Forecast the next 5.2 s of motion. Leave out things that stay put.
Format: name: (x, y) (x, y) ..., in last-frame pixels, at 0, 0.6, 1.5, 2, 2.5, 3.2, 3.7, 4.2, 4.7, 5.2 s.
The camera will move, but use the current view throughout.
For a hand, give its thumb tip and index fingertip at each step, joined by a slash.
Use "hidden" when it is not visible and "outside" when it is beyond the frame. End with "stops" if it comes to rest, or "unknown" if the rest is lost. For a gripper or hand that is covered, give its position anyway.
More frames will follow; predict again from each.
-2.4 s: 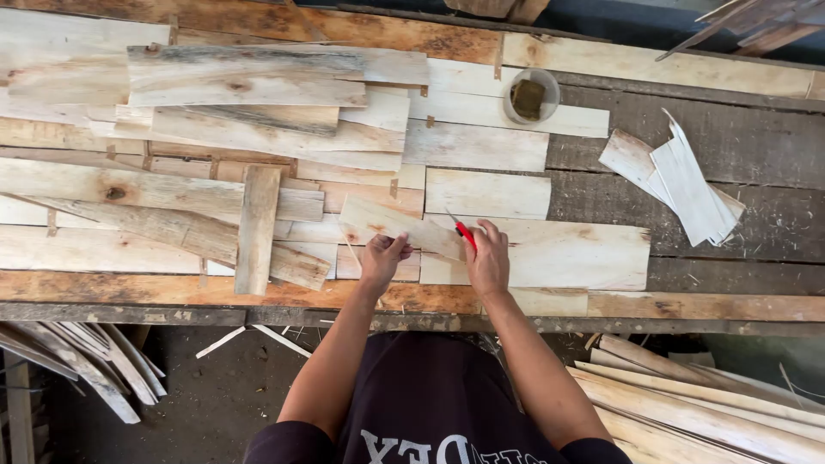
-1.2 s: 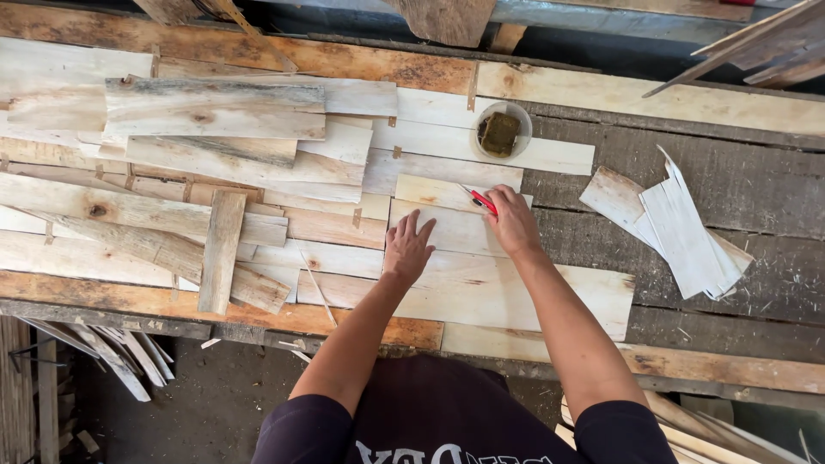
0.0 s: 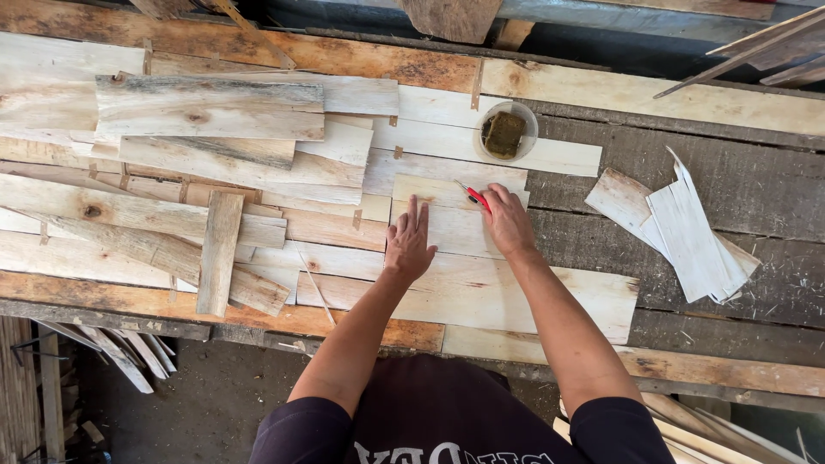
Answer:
red utility knife: (477, 197) (547, 208) (538, 204) (537, 205) (539, 205) (540, 203) (522, 208) (434, 178) (417, 173) (415, 173)
left hand: (435, 249)/(421, 203) (434, 248)/(422, 202) (433, 248)/(421, 202) (433, 248)/(423, 200) (435, 244)/(424, 196) (435, 244)/(439, 197) (433, 246)/(440, 197) (436, 247)/(437, 194) stops
right hand: (479, 214)/(482, 195) (532, 214)/(542, 204) (525, 211)/(533, 202) (524, 212)/(532, 203) (525, 211)/(532, 202) (525, 210)/(532, 200) (514, 210)/(519, 205) (447, 189)/(435, 167) (433, 181)/(414, 163) (431, 179)/(412, 164)

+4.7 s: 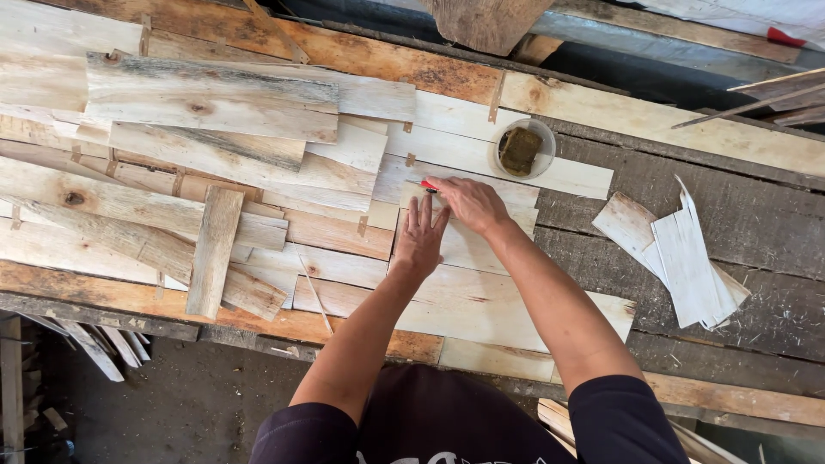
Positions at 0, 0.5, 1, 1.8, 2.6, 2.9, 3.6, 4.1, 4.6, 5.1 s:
red utility knife: (429, 186) (428, 186) (423, 186) (421, 183) (424, 184) (430, 184) (458, 192) (476, 194) (483, 199) (502, 201)
left hand: (443, 259)/(444, 205) (443, 259)/(444, 204) (442, 257)/(444, 202) (436, 235)/(444, 201) (435, 237)/(443, 202) (434, 236)/(443, 202) (434, 235)/(444, 202) (434, 235)/(445, 200) (437, 232)/(455, 196) (435, 232)/(459, 196)
right hand: (446, 195)/(427, 176) (444, 193)/(425, 176) (449, 197)/(423, 179) (440, 194)/(422, 179) (447, 193)/(426, 179) (454, 194)/(431, 180) (483, 196)/(458, 183) (503, 199)/(477, 187) (507, 204)/(483, 192) (534, 206)/(504, 194)

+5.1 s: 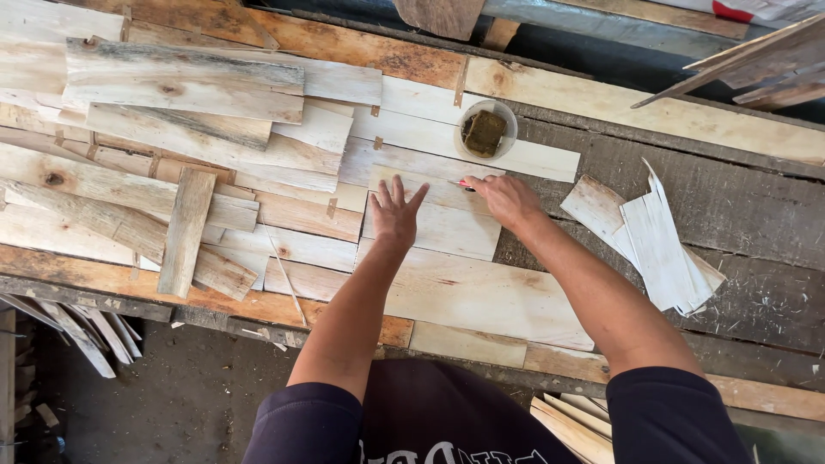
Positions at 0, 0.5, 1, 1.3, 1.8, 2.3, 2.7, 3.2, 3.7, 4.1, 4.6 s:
red utility knife: (465, 184) (486, 184) (516, 191) (536, 203) (511, 195) (518, 195) (543, 225) (546, 244) (451, 231) (416, 220) (406, 203)
narrow pale veneer strip: (436, 189) (438, 188) (436, 189) (435, 193) (434, 191) (435, 194) (460, 230) (460, 241) (433, 244) (433, 241) (395, 248)
left hand: (403, 217)/(425, 181) (402, 217)/(426, 181) (399, 222)/(426, 180) (398, 220)/(423, 182) (407, 240)/(422, 182) (409, 243)/(415, 180) (410, 242)/(395, 193) (406, 242)/(390, 209) (352, 217)/(352, 187) (347, 219)/(348, 189) (345, 223)/(344, 213)
right hand: (496, 188)/(467, 177) (516, 188)/(488, 179) (553, 201)/(519, 186) (546, 213)/(539, 201) (499, 200)/(511, 194) (502, 200)/(504, 202) (527, 230)/(530, 230) (531, 245)/(537, 245) (441, 239)/(444, 230) (410, 245)/(422, 223) (393, 221)/(401, 228)

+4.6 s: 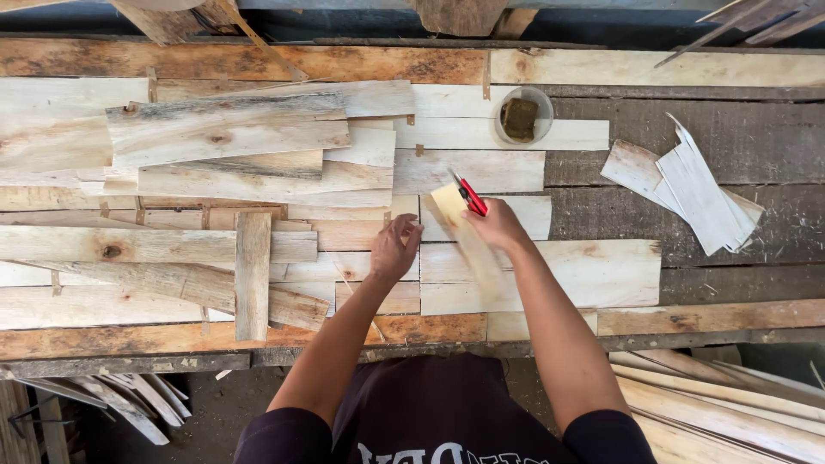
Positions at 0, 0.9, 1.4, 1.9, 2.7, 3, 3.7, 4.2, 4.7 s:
red utility knife: (472, 196) (451, 201) stops
narrow pale veneer strip: (469, 241) (405, 233) stops
left hand: (421, 226)/(415, 218) (398, 225)/(389, 213) (396, 223)/(389, 209) (396, 221)/(389, 208) (396, 221)/(389, 207) (396, 221)/(390, 207) (397, 221)/(393, 202) (392, 229)/(405, 194) (391, 229)/(405, 195)
right hand: (463, 215)/(471, 221) (443, 211)/(449, 207) stops

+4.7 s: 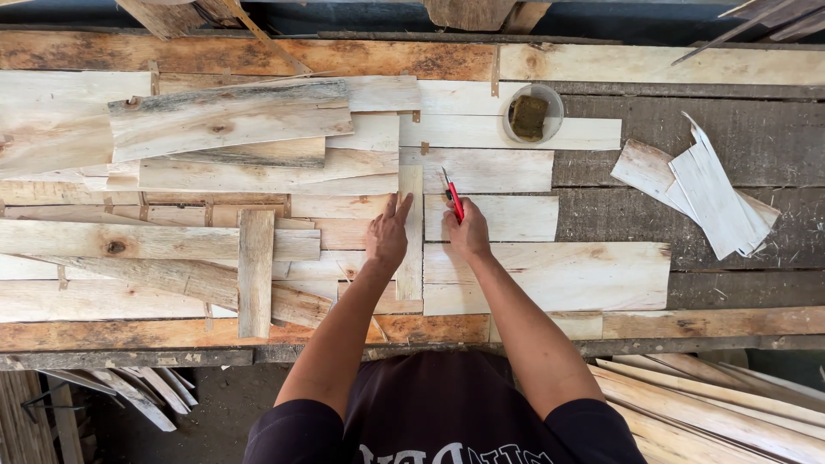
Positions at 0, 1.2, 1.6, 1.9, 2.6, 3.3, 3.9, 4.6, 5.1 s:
red utility knife: (454, 201) (454, 201) (454, 201) (454, 201) (454, 201) (453, 200) (435, 192) (429, 192) (426, 189)
left hand: (394, 229)/(408, 194) (397, 226)/(408, 191) (404, 221)/(408, 190) (403, 220)/(408, 190) (403, 220)/(408, 188) (402, 225)/(408, 188) (403, 224)/(412, 182) (412, 218)/(414, 183) (412, 216)/(415, 183)
right hand: (446, 211)/(452, 206) (447, 212)/(452, 207) (447, 212)/(452, 207) (447, 212)/(452, 207) (447, 211)/(452, 206) (445, 209)/(451, 207) (432, 212)/(447, 177) (425, 213)/(441, 179) (423, 211)/(438, 179)

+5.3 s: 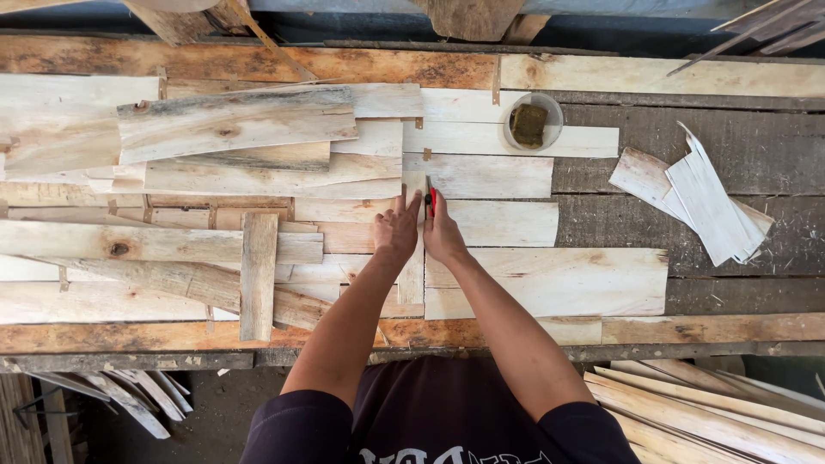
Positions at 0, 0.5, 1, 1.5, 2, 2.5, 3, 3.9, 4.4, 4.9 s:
right hand: (429, 216)/(438, 187) (428, 217)/(442, 186) (428, 217)/(442, 185) (424, 213)/(440, 189) (424, 230)/(435, 205) (428, 229)/(438, 202) (431, 213)/(444, 184) (424, 210)/(439, 186) (424, 216)/(437, 196) (428, 212)/(440, 185)

